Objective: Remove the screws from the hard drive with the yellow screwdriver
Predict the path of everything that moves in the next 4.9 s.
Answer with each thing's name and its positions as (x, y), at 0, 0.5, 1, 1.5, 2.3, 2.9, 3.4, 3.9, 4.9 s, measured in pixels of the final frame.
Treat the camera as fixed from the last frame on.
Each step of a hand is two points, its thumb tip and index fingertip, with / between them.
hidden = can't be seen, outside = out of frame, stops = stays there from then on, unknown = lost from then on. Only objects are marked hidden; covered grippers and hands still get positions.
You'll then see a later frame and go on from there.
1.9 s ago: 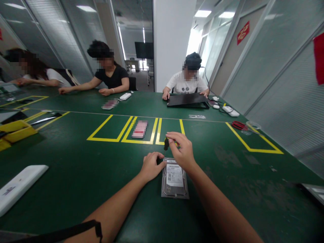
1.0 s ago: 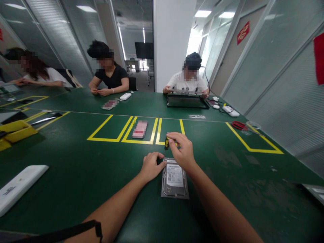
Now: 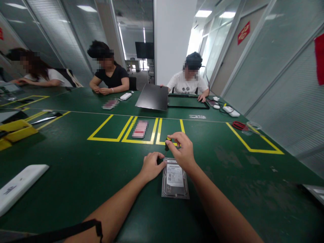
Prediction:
yellow and black screwdriver: (167, 146) (166, 146) (166, 146) (166, 145) (166, 146) (167, 144) (169, 144) (186, 139) (206, 173)
left hand: (165, 162)/(163, 159) (164, 162)/(163, 159) (165, 162)/(163, 159) (165, 162)/(163, 158) (165, 162)/(163, 159) (164, 162)/(163, 158) (165, 162)/(162, 158) (165, 162)/(162, 157) (175, 206)/(184, 172)
right hand: (169, 141)/(168, 139) (168, 142)/(167, 138) (168, 142)/(166, 138) (170, 140)/(166, 137) (169, 141)/(167, 138) (167, 144)/(168, 135) (165, 145)/(165, 143) (180, 141)/(179, 135) (213, 181)/(200, 173)

